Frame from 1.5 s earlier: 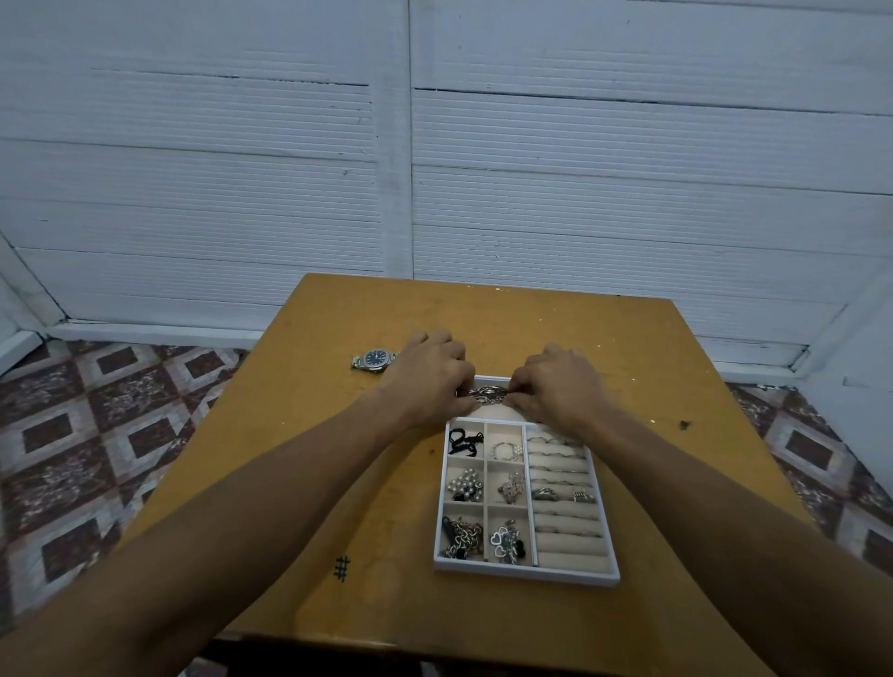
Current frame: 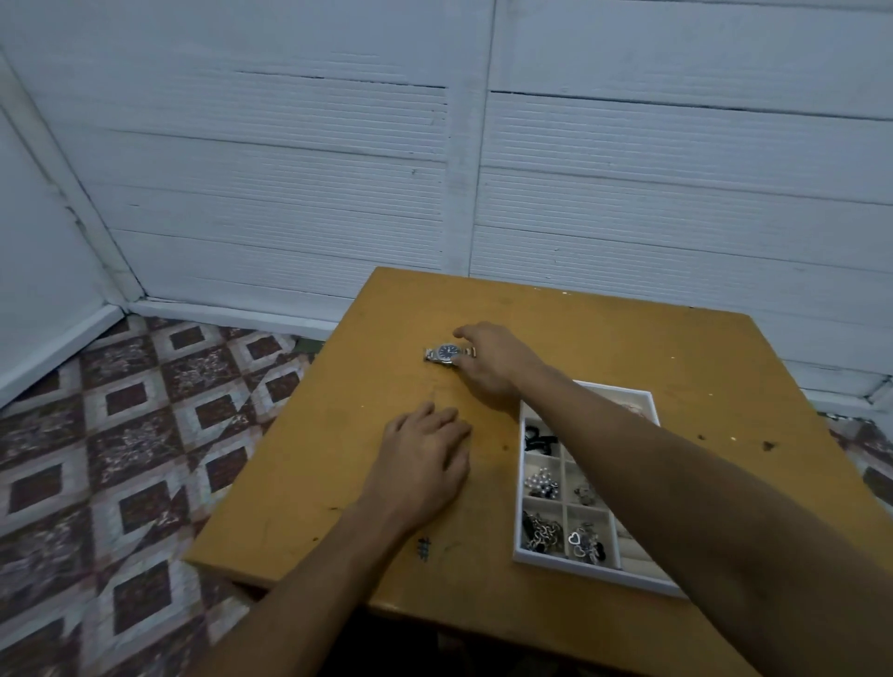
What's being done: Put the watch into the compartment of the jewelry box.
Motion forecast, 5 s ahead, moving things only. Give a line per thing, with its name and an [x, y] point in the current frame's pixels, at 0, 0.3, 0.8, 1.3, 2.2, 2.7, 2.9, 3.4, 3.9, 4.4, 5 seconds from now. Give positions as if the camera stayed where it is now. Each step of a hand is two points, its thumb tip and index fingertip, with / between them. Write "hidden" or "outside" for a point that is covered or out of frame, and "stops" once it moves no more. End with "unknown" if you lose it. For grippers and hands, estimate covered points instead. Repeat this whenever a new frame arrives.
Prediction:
silver wristwatch with dark dial: [446, 355] [442, 357] [447, 367] [549, 382] [572, 409] stops
left hand: [467, 441]/[472, 415] [464, 442]/[470, 417] [465, 444]/[471, 423] [525, 393]/[525, 370] [557, 399]/[555, 390] [560, 402]/[547, 397] [561, 404]/[553, 396] [565, 405]/[545, 399] [553, 409]/[544, 396] [553, 409]/[546, 397] [545, 401]/[539, 393]
right hand: [453, 352]/[455, 331] [442, 350]/[447, 343] [439, 369]/[446, 362] [539, 390]/[550, 373] [571, 406]/[571, 399] [573, 404]/[568, 396] [574, 402]/[572, 396] [583, 411]/[577, 395] [589, 412]/[586, 403] [594, 407]/[588, 397] [607, 410]/[595, 400]

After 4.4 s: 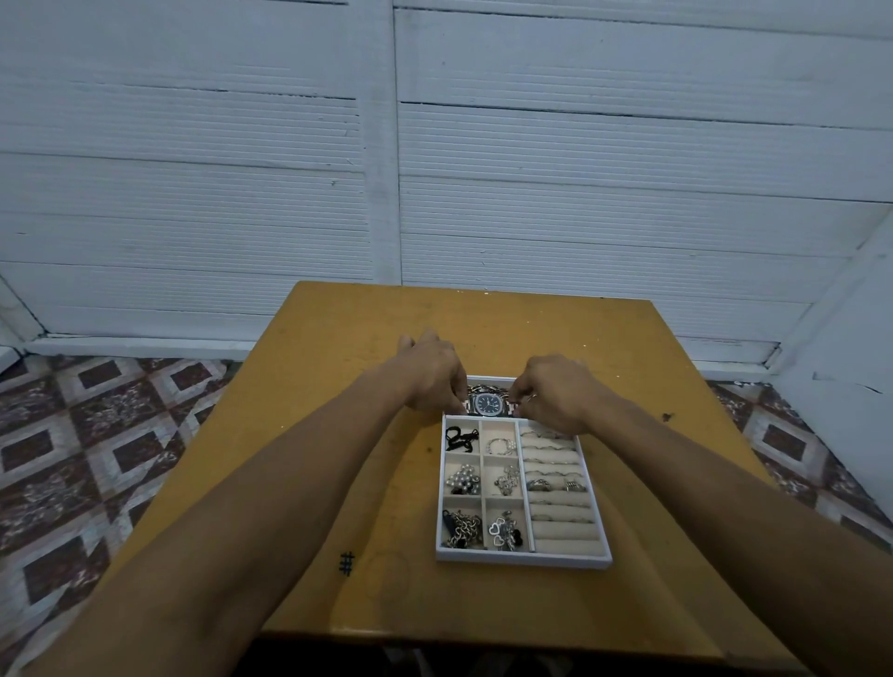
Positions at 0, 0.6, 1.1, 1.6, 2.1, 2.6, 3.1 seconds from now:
silver wristwatch with dark dial: [488, 403] [488, 405] [489, 407] [489, 407] [487, 395] [487, 339] [486, 328]
white jewelry box: [519, 473] [519, 473] [518, 467] [517, 467] [514, 453] [503, 381] [500, 368]
metal chain necklace: [486, 389] [486, 389] [486, 389] [486, 389] [484, 383] [480, 330] [479, 321]
left hand: [471, 406]/[466, 396] [463, 399]/[459, 392] [457, 446]/[458, 407] [446, 482]/[445, 443] [444, 464]/[439, 431] [443, 386]/[443, 377] [447, 377]/[451, 382]
right hand: [510, 399]/[505, 391] [521, 401]/[512, 393] [565, 446]/[563, 410] [597, 512]/[581, 470] [591, 487]/[579, 456] [571, 406]/[558, 389] [567, 392]/[550, 376]

